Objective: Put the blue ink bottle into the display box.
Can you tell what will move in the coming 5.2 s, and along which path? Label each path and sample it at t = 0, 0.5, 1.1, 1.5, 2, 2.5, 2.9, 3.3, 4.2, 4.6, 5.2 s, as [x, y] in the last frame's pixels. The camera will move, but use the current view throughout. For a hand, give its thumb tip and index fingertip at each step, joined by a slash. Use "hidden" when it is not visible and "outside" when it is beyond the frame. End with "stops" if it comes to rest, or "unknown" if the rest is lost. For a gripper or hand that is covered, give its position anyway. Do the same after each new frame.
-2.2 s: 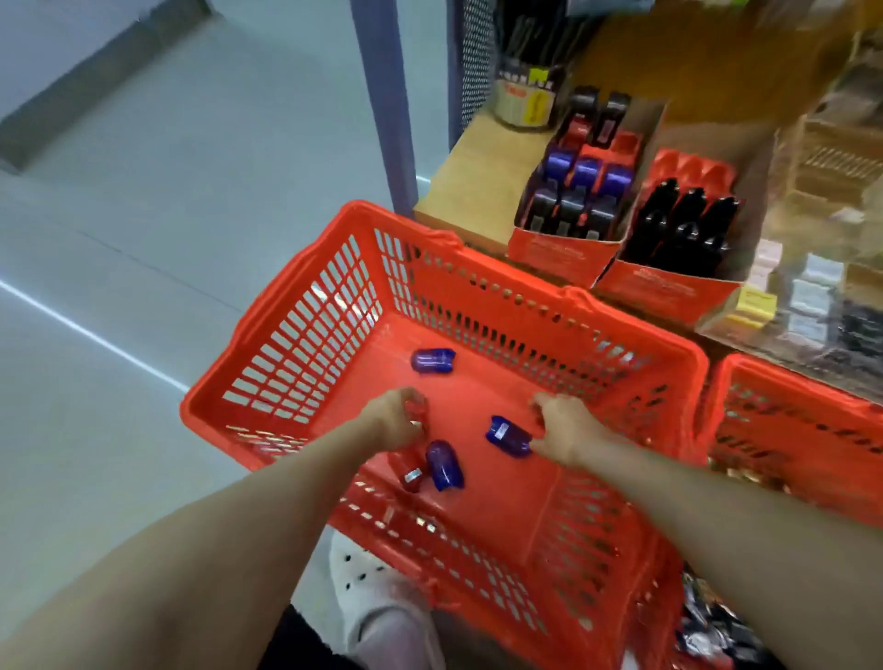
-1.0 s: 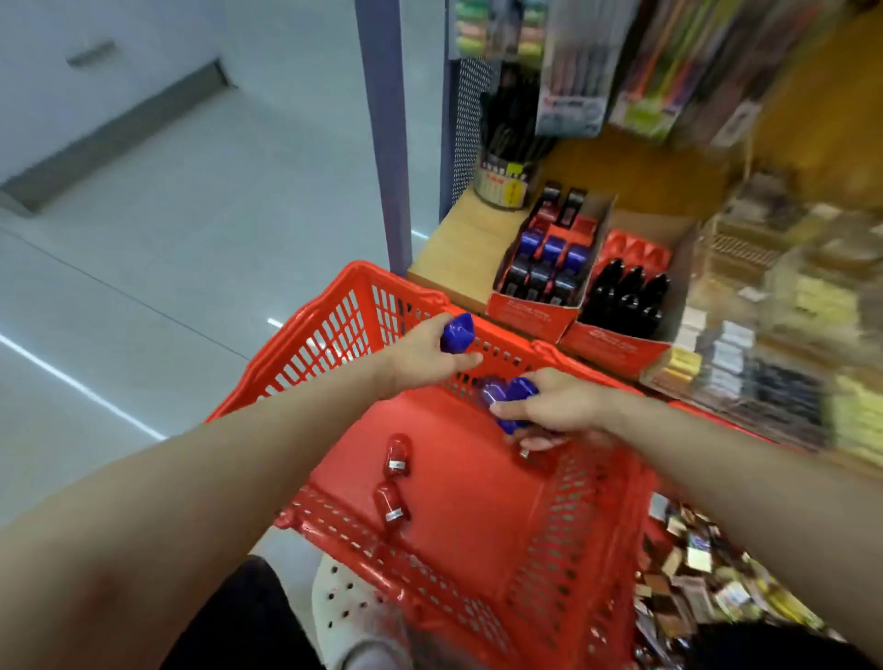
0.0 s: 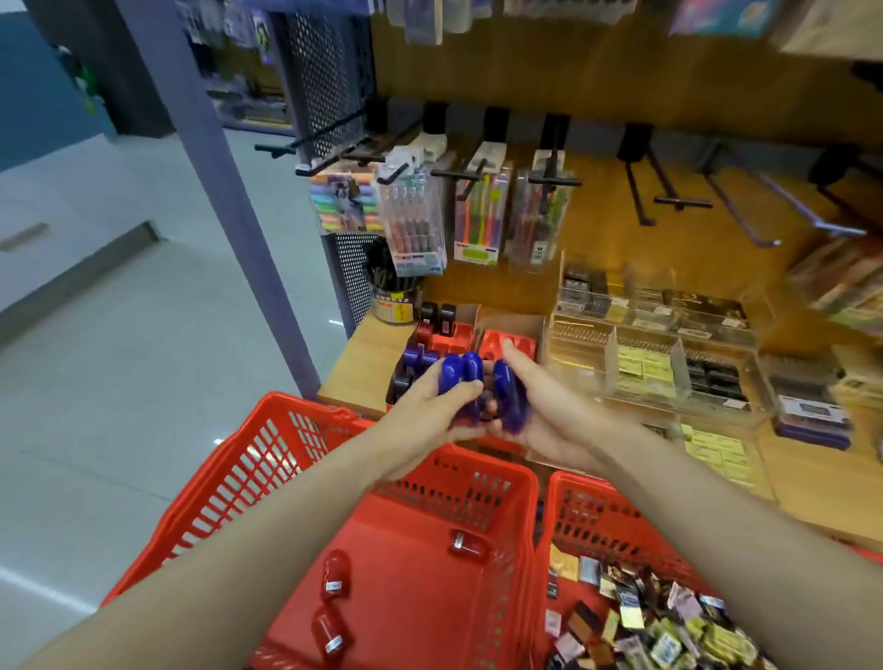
blue ink bottle: [450, 374] [461, 346] [432, 345] [459, 348] [465, 364] [469, 339] [459, 330] [481, 334] [532, 334] [526, 348] [520, 354]
blue ink bottle: [508, 395] [546, 356] [531, 338] [503, 332] [487, 348] stops
blue ink bottle: [472, 378] [490, 351] [455, 347] [476, 353] [479, 372] [491, 333] [515, 333] [512, 338] [504, 349] stops
left hand: [481, 381]/[493, 365] [514, 369]/[500, 355] [478, 360]/[466, 351] [480, 378]/[476, 352] [483, 396]/[476, 367] [500, 359]/[500, 335] [478, 331]/[478, 327] [489, 355]/[484, 325] [517, 374]/[514, 341] [512, 377]/[509, 342] [486, 375]/[487, 354]
right hand: [493, 340]/[459, 373] [564, 308]/[519, 322] [525, 326]/[527, 324] [482, 340]/[493, 322] [492, 339]/[484, 330] [486, 349]/[484, 312] [502, 348]/[511, 319] [493, 337]/[503, 339] [519, 344]/[527, 316] [514, 347]/[521, 327] [517, 328]/[503, 325]

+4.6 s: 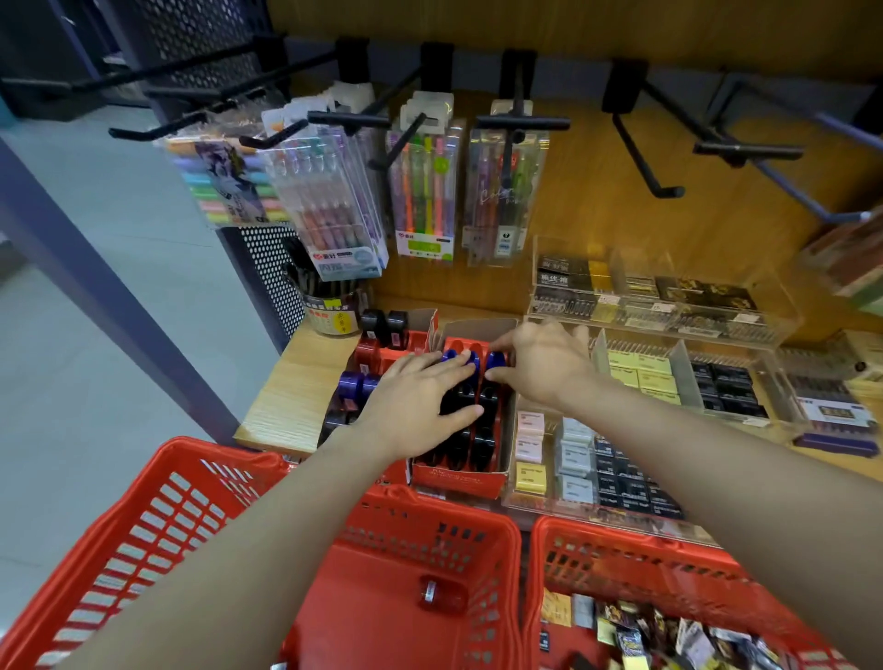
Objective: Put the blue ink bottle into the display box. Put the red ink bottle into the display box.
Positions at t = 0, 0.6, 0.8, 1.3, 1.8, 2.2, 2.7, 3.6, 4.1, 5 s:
red ink bottle: [277, 655] [277, 655] [277, 655] [271, 650] [256, 649] outside [311, 561] [292, 520] [399, 371] [407, 364]
red ink bottle: outside outside outside outside outside outside [331, 596] [325, 554] [425, 382] [440, 355]
red ink bottle: [443, 594] [443, 594] [443, 594] [418, 599] [403, 618] [384, 605] [397, 560] [486, 546] [544, 345] [454, 330]
left hand: [480, 403]/[474, 356] [444, 411]/[445, 380] [349, 504]/[334, 512] [282, 664]/[256, 622] [267, 651]/[253, 656] outside [369, 630]/[330, 564] [398, 503]/[409, 456] [449, 371]/[445, 361] [453, 370]/[449, 333]
right hand: [480, 363]/[488, 336] [481, 348]/[463, 342] [406, 498]/[385, 502] [429, 608]/[416, 575] [411, 638]/[397, 596] [376, 633]/[373, 590] [325, 573]/[346, 575] [433, 468]/[410, 473] [515, 351]/[534, 309] [448, 333]/[453, 316]

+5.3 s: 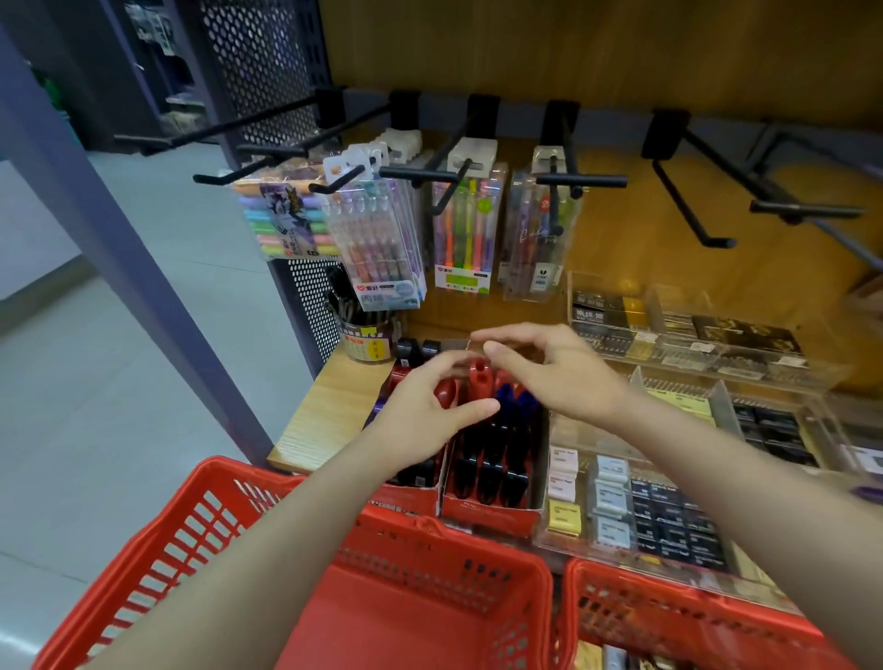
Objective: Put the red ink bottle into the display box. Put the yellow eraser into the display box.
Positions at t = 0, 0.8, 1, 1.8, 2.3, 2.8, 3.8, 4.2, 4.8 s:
red ink bottle: [446, 392] [475, 381] [476, 389] [519, 384] [525, 367] [560, 350] hidden hidden [531, 375]
red ink bottle: [480, 378] [520, 349] [511, 360] hidden hidden [509, 370] stops
left hand: [495, 403]/[485, 357] [502, 405]/[492, 338] [505, 414]/[490, 355] [534, 414]/[515, 347] [541, 391]/[514, 311] [528, 442]/[519, 390] [515, 435]/[507, 376] [511, 420]/[501, 363] [480, 473]/[489, 426]
right hand: [483, 343]/[467, 331] [507, 353]/[518, 328] [500, 367]/[512, 350] [534, 359]/[529, 345] [536, 348]/[537, 330] [550, 345]/[560, 317] [539, 383]/[530, 360] [524, 422]/[523, 366] [515, 493]/[504, 447]

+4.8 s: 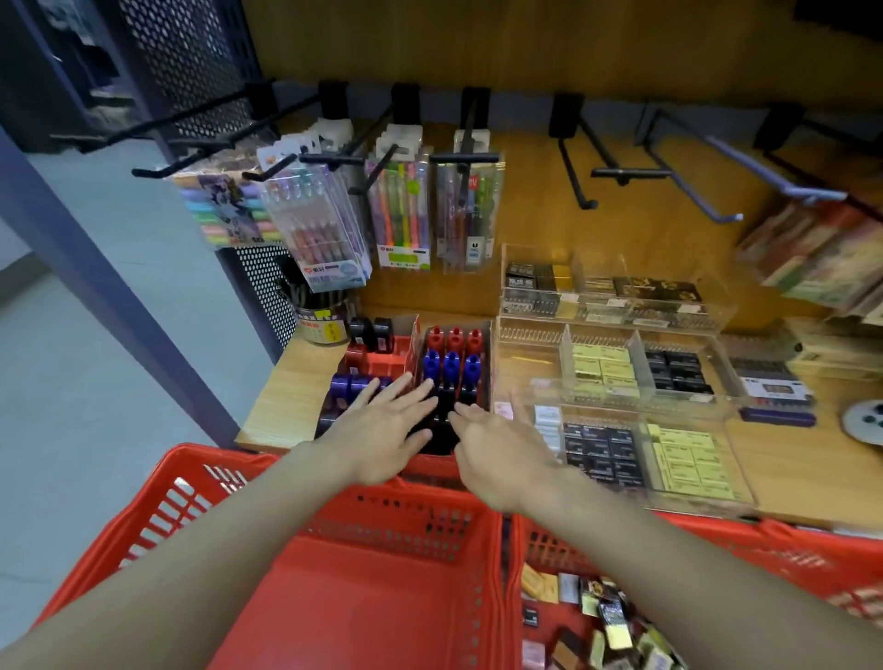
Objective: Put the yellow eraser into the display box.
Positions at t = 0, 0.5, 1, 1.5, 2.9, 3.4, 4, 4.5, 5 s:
black erasers with gold sleeves: hidden hidden hidden hidden [505, 619] outside outside outside [628, 662]
left hand: [431, 428]/[438, 388] [487, 579]/[499, 549] outside [527, 660]/[530, 632] [505, 636]/[508, 592] outside/[523, 650] outside/[594, 663] outside/[532, 665] outside/[641, 632]
right hand: [460, 440]/[451, 404] [722, 605]/[683, 582] outside outside outside outside outside/[604, 658] outside/[617, 669] outside/[702, 648]

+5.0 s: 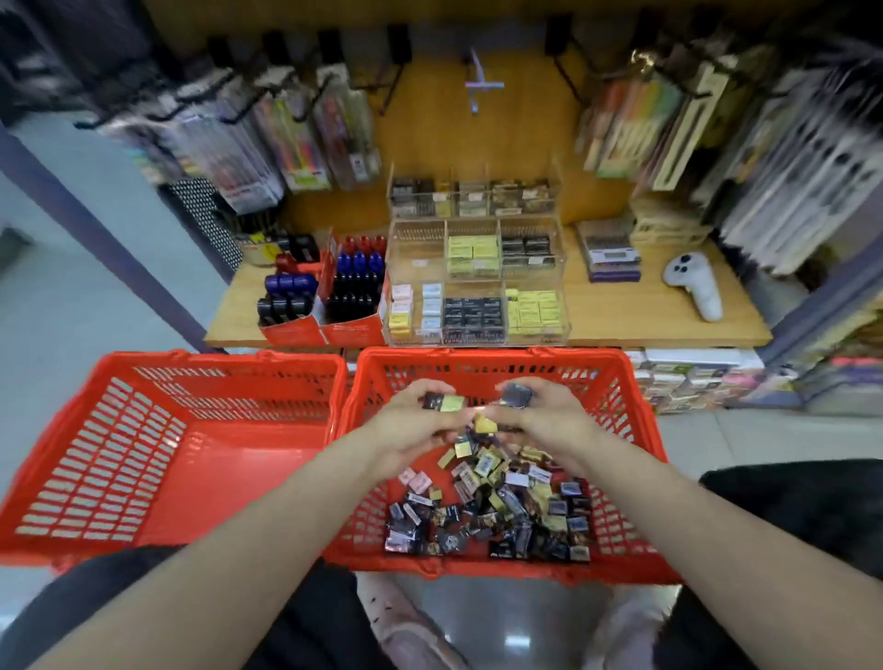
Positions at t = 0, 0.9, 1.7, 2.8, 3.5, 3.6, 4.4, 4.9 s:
black erasers with gold sleeves: [443, 402] [436, 268] [392, 270] [389, 258] [389, 251] [390, 249] [407, 206] [388, 211]
black erasers with gold sleeves: [513, 397] [494, 273] [457, 301] [444, 271] [444, 258] [438, 257] [445, 238] [434, 245]
left hand: [475, 420]/[459, 391] [460, 298]/[450, 277] [425, 295]/[421, 270] [431, 280]/[428, 248] [436, 285]/[421, 258] [438, 282]/[426, 244] [437, 255]/[430, 227] [421, 246]/[425, 228]
right hand: [482, 413]/[491, 392] [496, 280]/[512, 267] [445, 297]/[447, 289] [444, 283]/[455, 279] [447, 272]/[447, 269] [445, 270]/[440, 264] [434, 253]/[440, 241] [434, 266]/[420, 228]

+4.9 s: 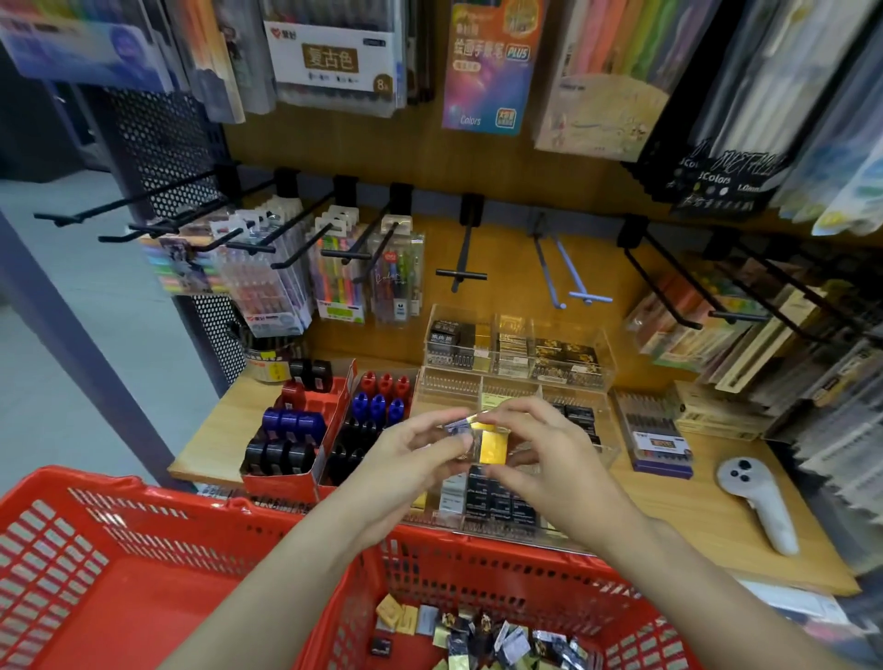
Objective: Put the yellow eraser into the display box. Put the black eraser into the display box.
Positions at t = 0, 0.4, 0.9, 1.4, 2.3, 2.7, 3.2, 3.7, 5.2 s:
black erasers with gold sleeves: [462, 432] [461, 407] [449, 340] [459, 332] [477, 327] [477, 328] [477, 328] [477, 328] hidden
black erasers with gold sleeves: [490, 443] [491, 413] [492, 325] [478, 324] [478, 324] [478, 324] [478, 324] hidden hidden
left hand: [472, 440]/[477, 413] [478, 435]/[483, 398] [441, 353]/[439, 338] [447, 340]/[445, 327] [461, 324]/[460, 315] [459, 329]/[464, 322] [454, 327]/[457, 311] [441, 327]/[445, 323] outside
right hand: [483, 465]/[473, 414] [477, 434]/[472, 398] [486, 335]/[499, 323] [476, 338]/[495, 319] [487, 334]/[479, 329] [504, 346]/[485, 332] [499, 339]/[488, 324] [479, 327]/[470, 326] outside

